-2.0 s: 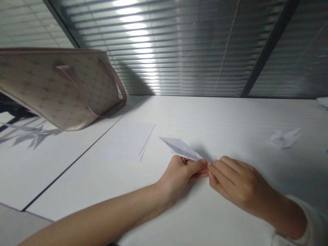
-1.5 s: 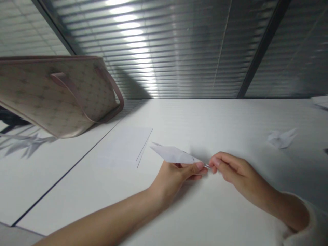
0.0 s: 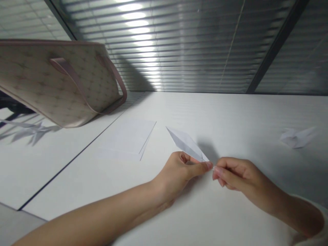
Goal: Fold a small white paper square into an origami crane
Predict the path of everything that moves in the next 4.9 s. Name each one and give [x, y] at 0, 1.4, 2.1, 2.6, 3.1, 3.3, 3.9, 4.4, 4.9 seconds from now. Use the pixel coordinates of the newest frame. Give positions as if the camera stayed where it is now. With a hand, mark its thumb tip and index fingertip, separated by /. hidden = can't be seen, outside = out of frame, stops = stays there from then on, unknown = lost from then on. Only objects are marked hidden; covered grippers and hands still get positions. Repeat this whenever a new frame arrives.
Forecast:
partly folded white origami paper: [188, 145] [195, 144] [208, 142] [208, 140] [206, 134] [207, 133] [205, 138] [230, 153] [230, 160]
right hand: [214, 169]/[215, 182] [215, 179]/[219, 191] [218, 170]/[225, 180] [221, 174]/[226, 182] [222, 177]/[218, 185] [222, 179]/[215, 187] [221, 183]/[221, 194] [216, 159]/[214, 168] [233, 176]/[215, 160]

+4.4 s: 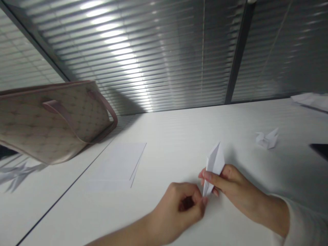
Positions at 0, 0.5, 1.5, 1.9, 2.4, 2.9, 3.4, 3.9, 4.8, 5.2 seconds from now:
partly folded white origami paper: [214, 166] [211, 174] [196, 173] [192, 175] [193, 176] [192, 171] [192, 176] [197, 184] [198, 189] [198, 191]
left hand: [208, 203]/[197, 213] [205, 191]/[207, 208] [202, 178]/[208, 179] [204, 179]/[211, 179] [200, 182]/[210, 181] [189, 169]/[199, 179] [193, 176]/[199, 188] [200, 197]/[197, 175] [198, 191]/[201, 191] [197, 189]/[200, 193]
right hand: [201, 175]/[202, 183] [212, 190]/[200, 176] [205, 179]/[198, 172] [208, 176]/[200, 176] [212, 192]/[202, 185] [212, 175]/[203, 173] [214, 187]/[202, 185] [211, 179]/[209, 184] [208, 183]/[207, 185] [209, 180]/[206, 184]

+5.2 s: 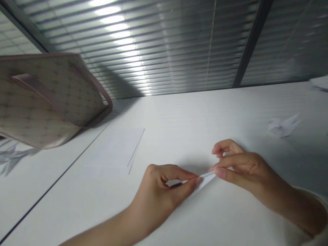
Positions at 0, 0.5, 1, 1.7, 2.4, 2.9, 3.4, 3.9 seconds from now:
partly folded white origami paper: [201, 181] [198, 183] [198, 182] [195, 191] [192, 194] [192, 196] [195, 196] [201, 184]
left hand: [200, 180]/[203, 184] [201, 178]/[200, 184] [202, 177]/[200, 184] [207, 187]/[198, 190] [208, 187]/[198, 193] [209, 189]/[199, 193] [209, 189]/[200, 196] [212, 189]/[206, 203]
right hand: [215, 170]/[211, 174] [213, 167]/[214, 175] [212, 166]/[209, 171] [205, 176]/[210, 182] [209, 169]/[213, 176] [208, 172]/[208, 174] [204, 178]/[208, 182] [208, 168]/[212, 171]

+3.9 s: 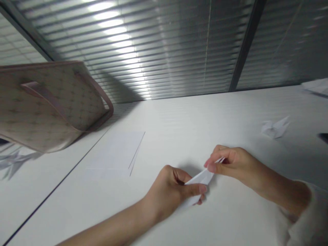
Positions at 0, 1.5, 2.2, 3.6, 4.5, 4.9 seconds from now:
partly folded white origami paper: [199, 183] [210, 179] [206, 177] [209, 177] stops
left hand: [209, 188]/[204, 202] [195, 189]/[213, 176] [201, 192]/[207, 171] [202, 179]/[212, 168] [207, 188]/[210, 169] [205, 190]/[210, 169]
right hand: [205, 168]/[210, 171] [215, 168]/[203, 170] [215, 174]/[207, 176] [212, 164]/[210, 171] [211, 163]/[211, 166] [211, 163]/[214, 164]

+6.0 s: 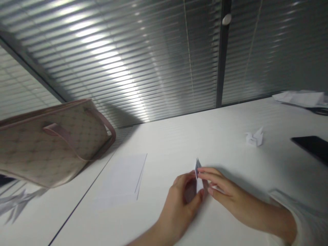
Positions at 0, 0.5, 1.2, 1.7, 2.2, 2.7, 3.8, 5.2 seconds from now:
partly folded white origami paper: [199, 179] [205, 188] [202, 180] [201, 173] [199, 173] [199, 173] [198, 171] [197, 170]
left hand: [201, 191]/[201, 177] [199, 190]/[204, 189] [205, 195]/[206, 191] [199, 182]/[201, 187] [199, 181]/[199, 187] [196, 183]/[194, 178] [197, 192]/[202, 183] [200, 178]/[194, 173]
right hand: [210, 187]/[197, 178] [215, 188]/[197, 190] [210, 182]/[208, 187] [205, 178]/[212, 186] [204, 177]/[204, 179] [206, 177]/[207, 176] [204, 176]/[206, 176] [198, 179]/[200, 174]

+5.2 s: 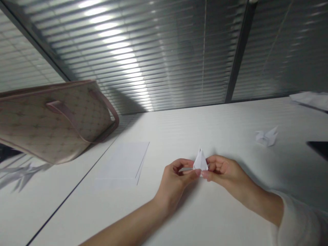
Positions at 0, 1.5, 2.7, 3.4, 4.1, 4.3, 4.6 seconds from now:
partly folded white origami paper: [200, 163] [206, 175] [204, 172] [207, 183] [198, 173] [201, 174] [202, 169]
left hand: [203, 171]/[196, 166] [209, 185]/[196, 167] [202, 176]/[203, 175] [208, 180]/[200, 178] [195, 165]/[188, 163] [196, 167]/[191, 166] [195, 168]/[187, 161]
right hand: [200, 172]/[202, 167] [209, 172]/[203, 174] [210, 174]/[211, 171] [203, 174]/[202, 169] [208, 201]/[205, 179] [206, 193]/[208, 182] [215, 182]/[209, 179]

